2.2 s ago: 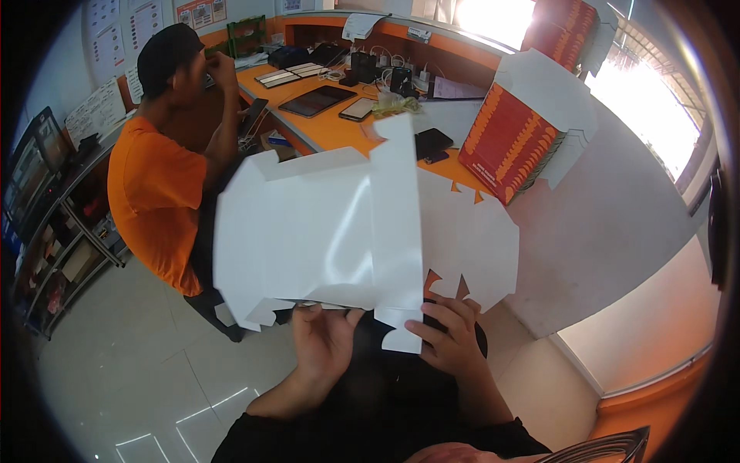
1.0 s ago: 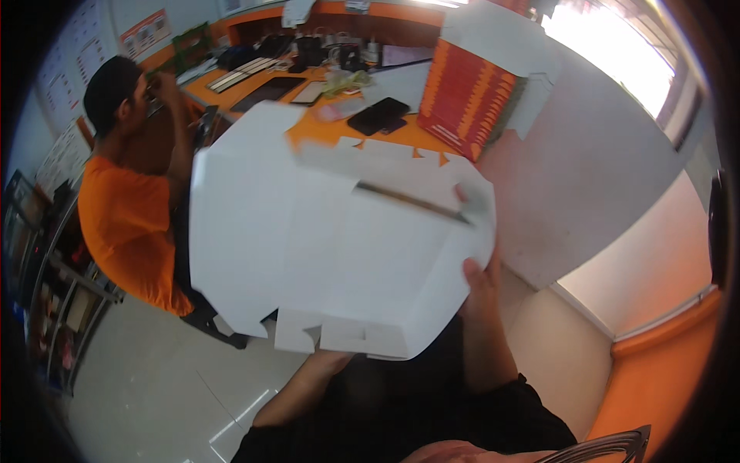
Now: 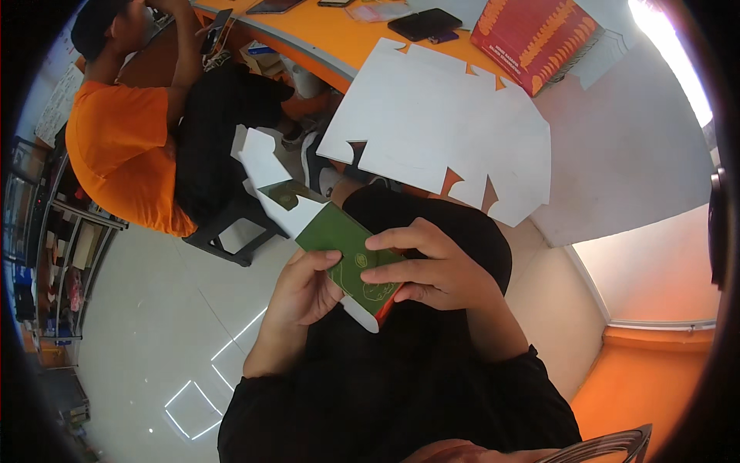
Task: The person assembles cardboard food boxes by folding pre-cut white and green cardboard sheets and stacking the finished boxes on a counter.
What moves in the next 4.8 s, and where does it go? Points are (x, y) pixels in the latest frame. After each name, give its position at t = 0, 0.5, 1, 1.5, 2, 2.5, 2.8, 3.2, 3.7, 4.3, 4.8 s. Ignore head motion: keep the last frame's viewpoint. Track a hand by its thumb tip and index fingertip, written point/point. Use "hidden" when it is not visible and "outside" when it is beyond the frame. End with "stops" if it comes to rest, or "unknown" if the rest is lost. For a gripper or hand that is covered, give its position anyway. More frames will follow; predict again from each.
red, green and white cardboard food box: (330, 237) (320, 221) (313, 229) (293, 229) (349, 282) (360, 259) (359, 247) (356, 245) (365, 247) (335, 255) (302, 268)
left hand: (328, 250)/(352, 230) (332, 242)/(339, 209) (331, 246)/(337, 220) (307, 249)/(314, 223) (357, 296)/(357, 280) (360, 304)/(365, 272) (338, 288)/(343, 260) (345, 294)/(341, 265) (355, 298)/(357, 273) (340, 301)/(338, 271) (255, 319)/(224, 242)
right hand: (397, 309)/(371, 276) (383, 275)/(369, 240) (389, 285)/(373, 252) (344, 283)/(343, 234) (360, 269)/(354, 248) (374, 259)/(375, 246) (375, 243)/(382, 232) (365, 248)/(371, 236) (373, 243)/(383, 233) (340, 270)/(338, 249) (348, 256)/(346, 227)

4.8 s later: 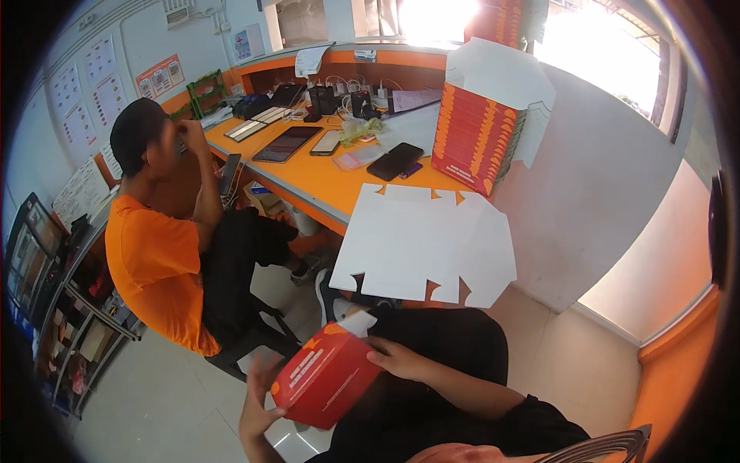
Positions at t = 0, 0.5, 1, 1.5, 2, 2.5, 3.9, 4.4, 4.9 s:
red, green and white cardboard food box: (326, 374) (300, 360) (338, 345) (322, 330) (337, 325) (357, 327) (212, 342) (170, 382) (168, 394)
stack of nested red food boxes: (483, 131) (483, 131) (483, 131) (483, 131) (483, 131) (483, 131) (480, 135) (482, 135) (496, 140)
left hand: (290, 413)/(260, 355) (288, 398)/(276, 364) (317, 367)/(314, 321) (323, 343)/(302, 312) (335, 336)/(305, 310) (352, 396)/(353, 385) (184, 363)/(194, 334) (162, 369)/(165, 343) (152, 378)/(153, 354)
right hand: (363, 361)/(358, 341) (364, 357)/(362, 334) (365, 331)/(350, 306) (361, 359)/(344, 323) (372, 357)/(366, 335) (394, 350)/(400, 328) (512, 137)/(526, 108) (505, 135)/(524, 115) (522, 129)/(537, 114)

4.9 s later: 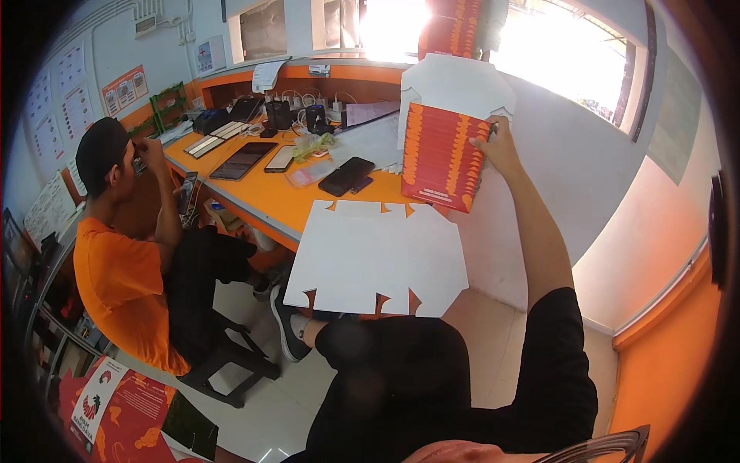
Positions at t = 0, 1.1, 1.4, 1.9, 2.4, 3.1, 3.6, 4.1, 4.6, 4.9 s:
red, green and white cardboard food box: (145, 417) (106, 332) (147, 247) (344, 122) (340, 126) (340, 162) (300, 175) (290, 178) (300, 184) (292, 183)
stack of nested red food boxes: (447, 150) (349, 244) (339, 250) (357, 241) (355, 247) (350, 252) (309, 253) (295, 254) (300, 249) (287, 258)
left hand: (128, 401)/(125, 377) (130, 393)/(133, 375) (128, 329)/(133, 300) (223, 177)/(240, 139) (317, 200)/(231, 104) (317, 237)/(283, 219) (342, 260)/(309, 248) (339, 261)/(305, 251) (334, 257)/(299, 253) (298, 270)/(238, 246)
right hand: (473, 139)/(488, 123) (402, 241)/(429, 199) (391, 242)/(408, 203) (405, 219)/(437, 126) (430, 186)/(437, 154) (438, 182)/(448, 157) (343, 236)/(310, 221) (329, 237)/(302, 231) (341, 249)/(318, 240) (370, 237)/(309, 238)

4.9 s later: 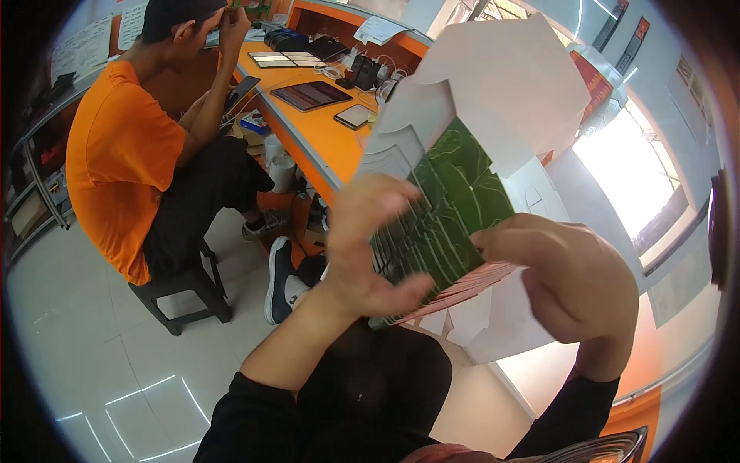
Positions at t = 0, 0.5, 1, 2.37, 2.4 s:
red, green and white cardboard food box: (491, 179) (500, 185) (496, 193) (503, 221) (504, 225)
stack of nested red food boxes: (428, 249) (424, 250) (425, 261) (500, 296) (501, 295)
left hand: (434, 268)/(406, 212) (409, 151)/(403, 152) (424, 167)/(414, 165) (516, 206)/(516, 168) (537, 228)/(535, 194)
right hand: (537, 275)/(494, 250) (501, 160)/(471, 147) (465, 191)/(451, 180) (500, 291)/(529, 257) (491, 293)/(524, 261)

